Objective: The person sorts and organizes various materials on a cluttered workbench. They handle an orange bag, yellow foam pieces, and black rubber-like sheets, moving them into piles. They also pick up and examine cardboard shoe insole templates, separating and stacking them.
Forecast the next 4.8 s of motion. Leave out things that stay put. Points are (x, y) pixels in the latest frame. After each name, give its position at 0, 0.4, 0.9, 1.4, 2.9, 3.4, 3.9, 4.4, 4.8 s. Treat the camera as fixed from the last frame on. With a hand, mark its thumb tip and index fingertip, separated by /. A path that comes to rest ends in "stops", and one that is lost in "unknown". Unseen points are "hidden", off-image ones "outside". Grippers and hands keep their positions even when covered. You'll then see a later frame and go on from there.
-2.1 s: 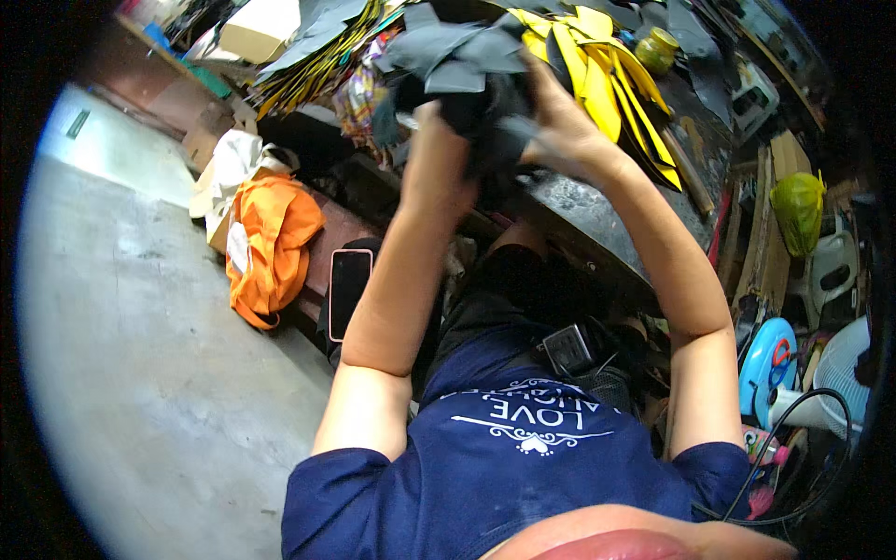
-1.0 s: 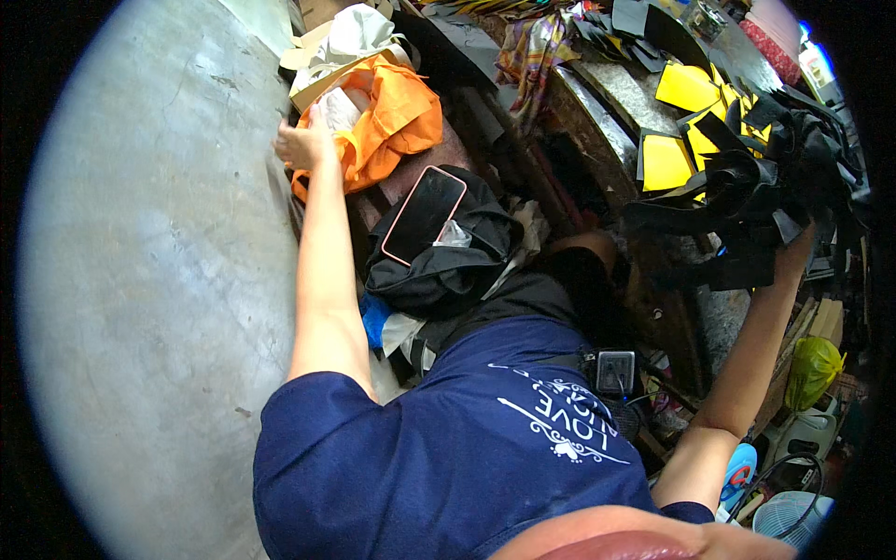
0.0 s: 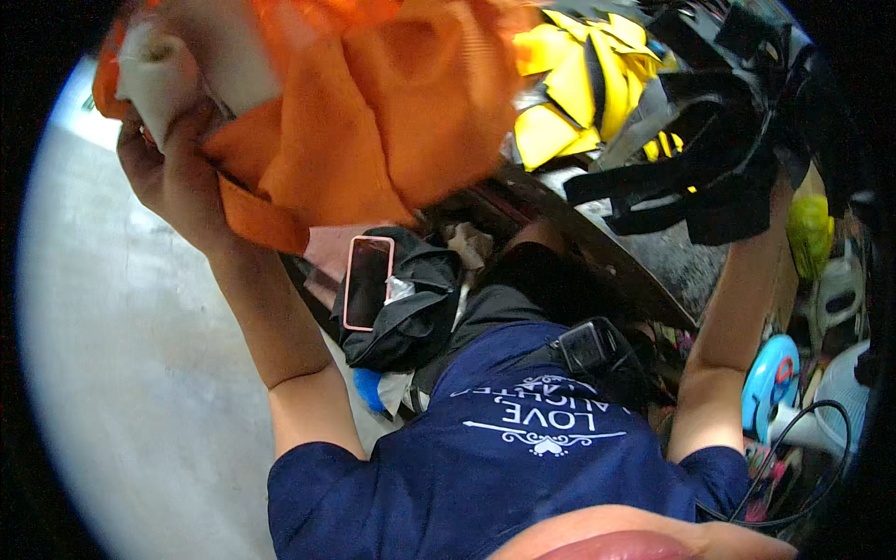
bunch of black scrap strips: (735, 126) (800, 222) (679, 96) (621, 146) hidden hidden (274, 190) (290, 201) (302, 206)
orange cloth bag: (336, 105) (658, 197) (641, 215) (662, 219) (324, 111) (293, 208) (292, 202) (297, 204) (317, 200)
left hand: (198, 107)/(156, 95) (582, 138)/(616, 99) (606, 104)/(619, 100) (597, 108)/(634, 53) (165, 27)/(177, 3) (253, 222)/(256, 216) (283, 221)/(264, 210) (267, 224)/(247, 206) (128, 194)/(97, 96)

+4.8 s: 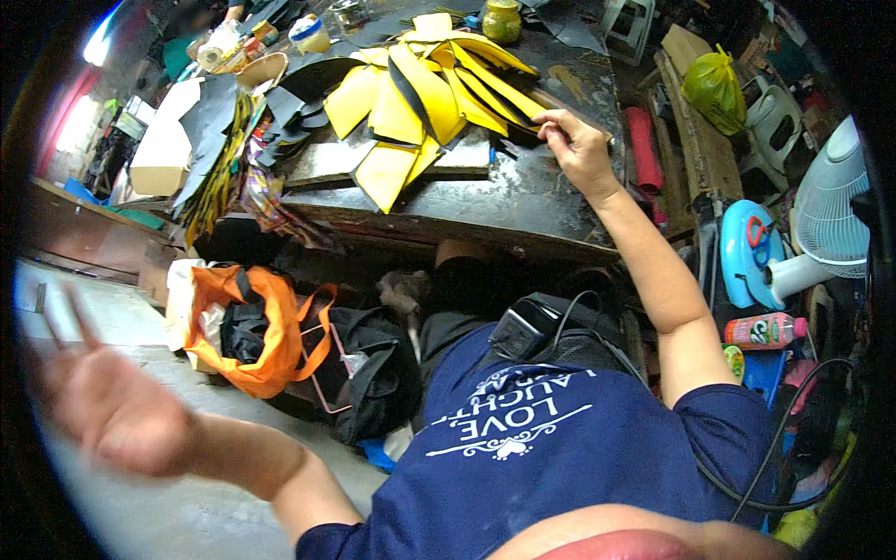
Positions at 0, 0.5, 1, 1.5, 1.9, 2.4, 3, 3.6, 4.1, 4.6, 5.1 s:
bundle of yellow foam pieces: (417, 98) (417, 98) (417, 98) (417, 98) (417, 98) (424, 86) (422, 92) (431, 111) (430, 103) (438, 97) (440, 35)
pen with blue cap: (494, 154) (494, 154) (494, 154) (494, 154) (494, 154) (494, 154) hidden hidden hidden hidden (558, 110)
left hand: (102, 389)/(53, 332) (478, 390)/(545, 276) (538, 418)/(622, 356) (377, 88)/(317, 44) (475, 114)/(457, 101) (454, 112)/(436, 82) (443, 94)/(383, 76) (437, 105)/(388, 81) (457, 106)/(396, 77) (435, 84)/(401, 53) outside
right hand: (549, 129)/(539, 120) (549, 130)/(538, 118) (552, 125)/(540, 112) (563, 140)/(555, 116) (590, 111)/(577, 101) (533, 140)/(537, 107) (492, 159)/(495, 107) (518, 127)/(501, 115) (501, 125)/(501, 102) (507, 137)/(504, 123) (564, 118)/(559, 96)

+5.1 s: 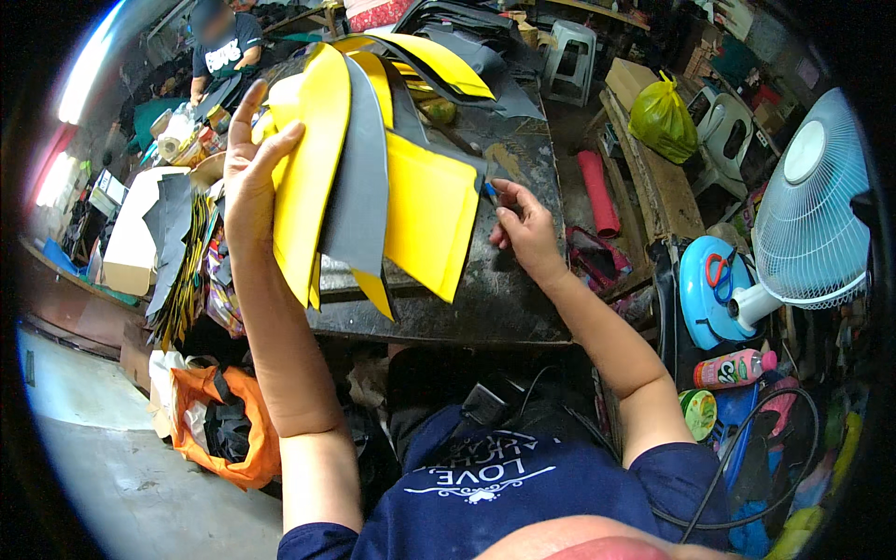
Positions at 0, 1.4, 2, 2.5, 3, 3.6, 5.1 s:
bundle of yellow foam pieces: (357, 161) (382, 189) (253, 402) (196, 429) (220, 432) (186, 428) (186, 428)
pen with blue cap: (494, 199) (581, 96) (575, 84) (531, 171) (503, 185) (470, 205) (482, 215)
left hand: (301, 120)/(271, 86) (423, 146)/(402, 84) (252, 260)/(190, 216) (200, 434)/(184, 432) (218, 444)/(187, 444) (209, 263)/(191, 246) (204, 213)/(181, 206)
right hand: (500, 209)/(494, 185) (619, 173)/(577, 89) (514, 148)/(500, 38) (490, 187)/(486, 139) (492, 197)/(480, 190) (476, 209)/(471, 195) (486, 213)/(480, 203)

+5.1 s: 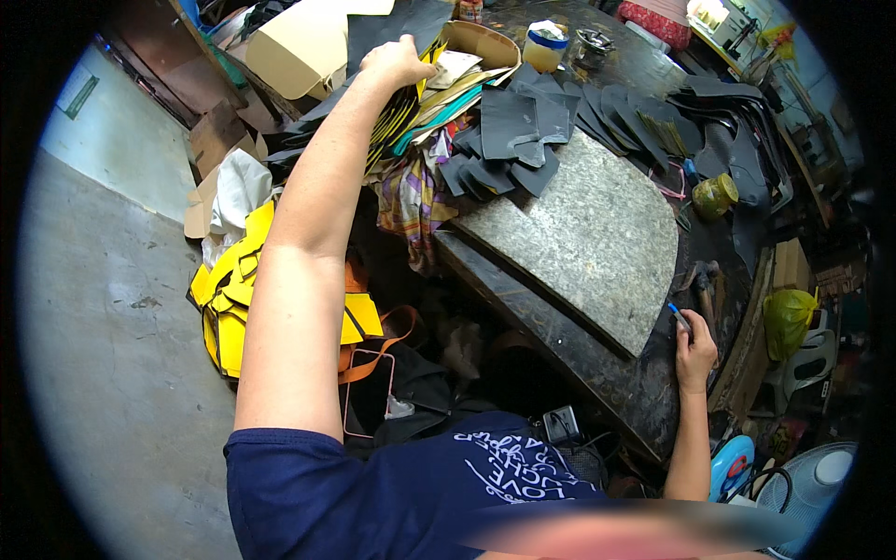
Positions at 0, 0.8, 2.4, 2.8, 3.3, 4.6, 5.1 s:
pen with blue cap: (679, 318) (678, 315) (675, 320) (676, 320) (692, 326) (692, 255) (684, 287)
thick stack of gray-and-yellow sheets: (385, 77) (394, 70) (380, 93) (384, 92) (397, 82) (629, 278) (629, 278)
thin stack of gray-and-yellow sheets: hidden hidden hidden hidden hidden (412, 123) (390, 110)
left hand: (432, 71)/(404, 40) (436, 75)/(400, 42) (361, 95)/(362, 128) (376, 85)/(375, 109) (383, 74)/(385, 92) (605, 234)/(578, 164) (395, 160)/(378, 105)
right hand: (685, 323)/(687, 311) (685, 321)/(686, 311) (683, 325)/(688, 308) (685, 325)/(689, 307) (697, 326)/(700, 310) (676, 278)/(689, 247) (669, 297)/(690, 264)

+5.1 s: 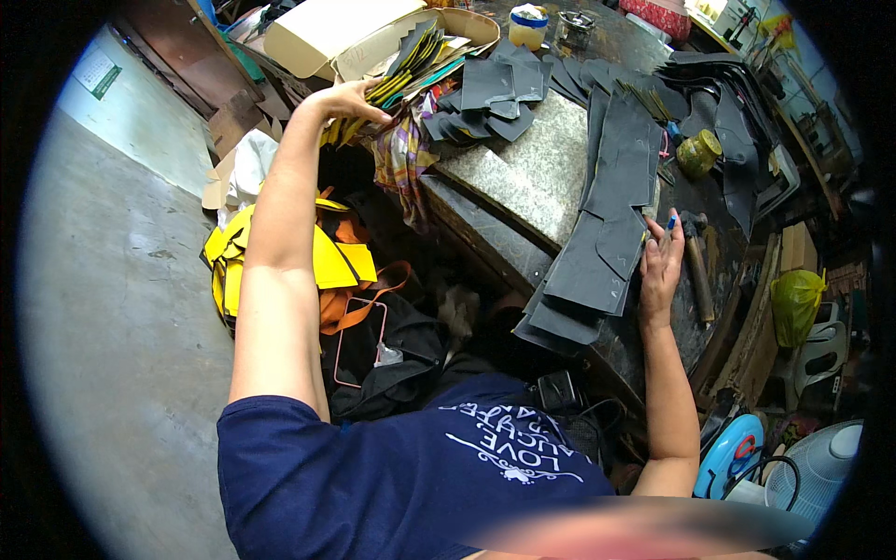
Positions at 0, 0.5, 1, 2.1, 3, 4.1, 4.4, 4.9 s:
pen with blue cap: (668, 232) (669, 230) (707, 233) (639, 179) (680, 195) (643, 138) (695, 174) (645, 142)
thick stack of gray-and-yellow sheets: (605, 210) (605, 210) (605, 210) (585, 261) (599, 264) (604, 226) stops
thin stack of gray-and-yellow sheets: (385, 81) (372, 71) (604, 82) (612, 209) (625, 219) (590, 159) stops
pink eyeglasses: (664, 143) (664, 143) (664, 143) (664, 143) (664, 143) (648, 144) (692, 205) (719, 241)
left hand: (390, 124)/(379, 82) (357, 83)/(355, 60) (545, 139)/(558, 95) (612, 187)/(596, 185) (611, 202)/(586, 170) (558, 159)/(580, 161) (552, 155)/(578, 157) (556, 162)/(578, 163)
right hand: (652, 240)/(673, 211) (651, 237)/(667, 210) (682, 236)/(691, 207) (627, 209)/(637, 183) (632, 221)/(659, 193) (655, 161)/(658, 157) (701, 202)/(699, 198) (650, 162)/(656, 161)

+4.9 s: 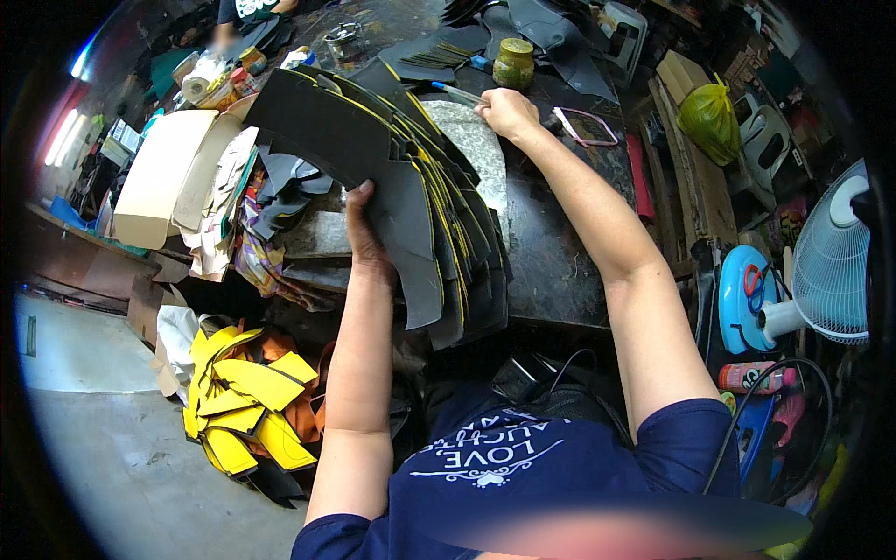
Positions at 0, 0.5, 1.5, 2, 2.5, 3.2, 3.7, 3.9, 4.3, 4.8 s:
pen with blue cap: (458, 94) (458, 104) (508, 106) (416, 141) (413, 127) (376, 132) (370, 110) (366, 112) (346, 170) (349, 152)
thick stack of gray-and-yellow sheets: (445, 207) (457, 211) (449, 222) (452, 234) stops
thin stack of gray-and-yellow sheets: (378, 165) (394, 170) (441, 169) (434, 177) stops
small dark tie strip: hidden hidden (496, 169) (394, 160) (417, 167) (394, 156) (383, 163) (384, 162) hidden hidden
left hand: (367, 184)/(395, 164) (392, 194)/(405, 165) (428, 158)/(384, 164) (384, 186)/(379, 171) (398, 139)/(401, 121) (390, 160)/(396, 125) (376, 173)/(374, 160) (380, 165)/(374, 160) (350, 152)/(353, 154) (374, 150)/(367, 143)
right hand: (474, 107)/(480, 102) (455, 151)/(456, 163) (501, 152)/(498, 157) (444, 157)/(425, 148) (420, 172)/(407, 157) (390, 167)/(396, 160) (379, 155)/(378, 150) (376, 161)/(382, 153) (375, 177)/(369, 155) (379, 168)/(382, 147)

